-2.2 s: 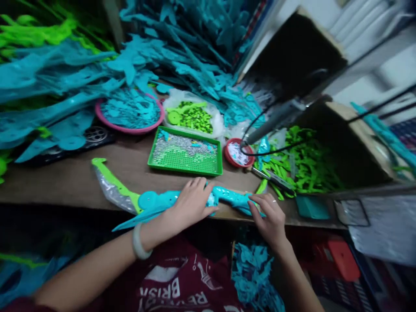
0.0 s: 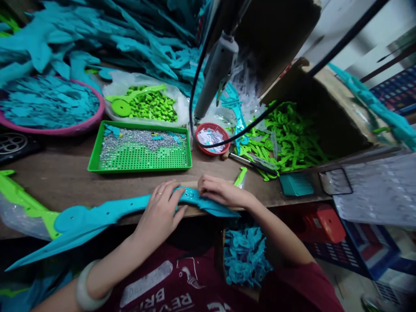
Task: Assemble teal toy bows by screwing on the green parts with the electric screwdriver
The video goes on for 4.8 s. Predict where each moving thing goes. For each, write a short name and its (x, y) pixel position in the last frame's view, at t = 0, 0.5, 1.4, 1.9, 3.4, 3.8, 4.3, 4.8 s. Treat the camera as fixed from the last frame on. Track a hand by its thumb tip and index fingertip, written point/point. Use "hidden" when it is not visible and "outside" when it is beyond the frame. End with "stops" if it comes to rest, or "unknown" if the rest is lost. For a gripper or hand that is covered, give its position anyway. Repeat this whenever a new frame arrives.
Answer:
assembled teal bow with green tips: (162, 201) (164, 198) (163, 198) (161, 200) (160, 205) (146, 208) (151, 206) (156, 207)
small mallet with black handle: (246, 162) (246, 162) (246, 162) (238, 160) (236, 214) (184, 202) (104, 199) (40, 195)
left hand: (183, 203)/(185, 192) (182, 202)/(184, 192) (180, 202)/(185, 193) (186, 213)/(189, 195) (182, 214)/(196, 199) (150, 247)/(166, 228) (162, 232)/(170, 222) (159, 233)/(167, 221)
right hand: (202, 194)/(201, 199) (198, 197)/(196, 200) (202, 201)/(195, 202) (234, 168)/(231, 165) (248, 235)/(239, 213) (203, 221)/(188, 204) (116, 228)/(59, 217) (38, 213)/(12, 199)

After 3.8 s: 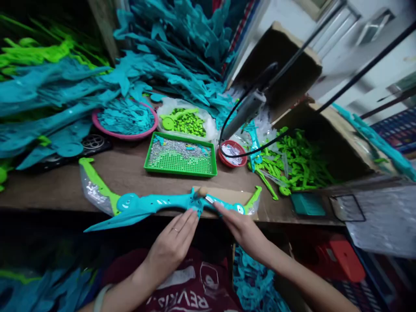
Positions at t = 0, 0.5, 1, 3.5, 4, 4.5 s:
small mallet with black handle: (213, 202) (164, 188) (113, 181) (251, 179) stops
cardboard box of teal bow halves: (260, 282) (260, 282) hidden (271, 265) (261, 265) (261, 265)
left hand: (189, 234)/(200, 221) (193, 226)/(200, 219) (192, 226)/(198, 216) unknown
right hand: (231, 219)/(220, 202) (176, 209)/(153, 192) (125, 191)/(109, 179) (308, 251)/(310, 251) unknown

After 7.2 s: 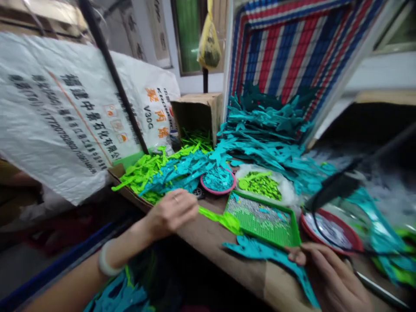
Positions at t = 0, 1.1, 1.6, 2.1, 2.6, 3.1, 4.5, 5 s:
green bow limb with round end: (218, 218) outside (238, 265) (263, 271) (266, 262) (275, 266) (261, 274) (254, 273)
left hand: (184, 205)/(191, 205) outside (260, 305)/(261, 284) (266, 298)/(266, 266) (261, 283)/(261, 255) (268, 283)/(272, 275) (270, 271)/(267, 283) (261, 269)/(258, 286)

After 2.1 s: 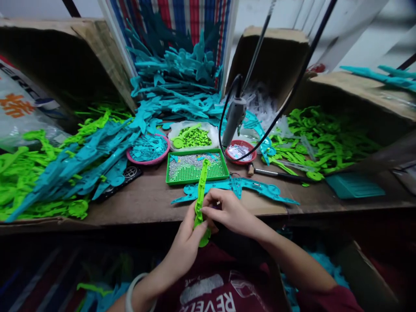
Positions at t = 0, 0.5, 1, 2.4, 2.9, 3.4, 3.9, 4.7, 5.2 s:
green bow limb with round end: (200, 204) (201, 196) (208, 195) (199, 207) (195, 209) (196, 207) (192, 207) (199, 212) (199, 214)
left hand: (205, 219)/(204, 199) (201, 212)/(200, 194) (205, 209)/(210, 202) (204, 201)/(206, 209) (199, 203)/(201, 215) (196, 214)/(200, 207) (192, 215)/(196, 224) (200, 220)/(203, 225) (199, 224)/(206, 221)
right hand: (204, 210)/(206, 212) (199, 208)/(206, 208) (205, 206)/(212, 209) (207, 194)/(205, 197) (203, 199)/(202, 204) (201, 202)/(200, 204) (197, 206)/(193, 207) (204, 211)/(202, 211) (203, 215)/(200, 216)

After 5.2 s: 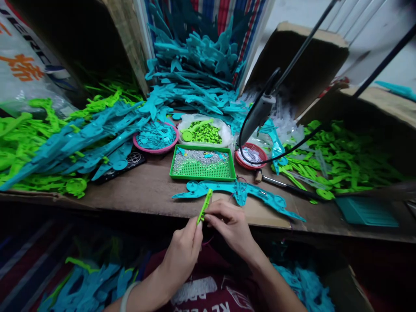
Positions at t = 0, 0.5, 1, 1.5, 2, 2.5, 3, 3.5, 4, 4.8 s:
teal bow half with wires: (239, 190) (239, 190) (239, 190) (239, 190) (239, 190) (240, 191) (237, 192) (239, 195) (239, 194) (242, 198)
green bow limb with round end: (202, 215) (203, 217) (203, 219) (205, 224) (204, 230) (166, 183) (171, 185) (173, 189) (173, 186) (177, 189)
left hand: (200, 225)/(207, 223) (201, 229)/(209, 226) (200, 230)/(207, 227) (203, 237)/(211, 237) (206, 203)/(208, 219) (167, 173)/(164, 182) (168, 176)/(166, 184) (172, 179)/(169, 189) (188, 208)/(188, 192) (190, 207)/(188, 194)
right hand: (206, 216)/(203, 217) (207, 218)/(203, 220) (207, 220)/(206, 221) (205, 226)/(210, 220) (200, 197)/(207, 205) (212, 196)/(205, 198) (197, 188)/(194, 191) (203, 193)/(197, 197) (197, 199)/(191, 198) (194, 199)/(195, 202)

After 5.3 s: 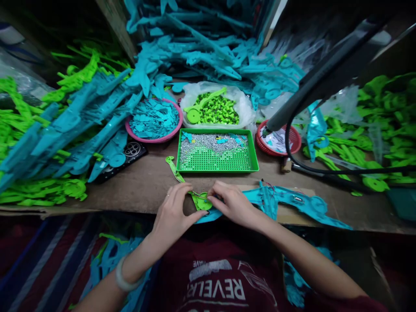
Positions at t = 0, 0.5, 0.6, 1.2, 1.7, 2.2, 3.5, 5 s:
left hand: (204, 209)/(195, 190) (203, 210)/(196, 196) (203, 209)/(195, 195) (196, 194)/(192, 198) (193, 198)/(195, 198) (196, 195)/(198, 198) (214, 210)/(222, 202) (236, 206)/(238, 198)
right hand: (209, 197)/(210, 200) (208, 198)/(209, 201) (209, 197)/(211, 200) (208, 201)/(210, 205) (211, 198)/(212, 202) (211, 202)/(212, 205) (232, 198)/(222, 203) (255, 198)/(244, 194)

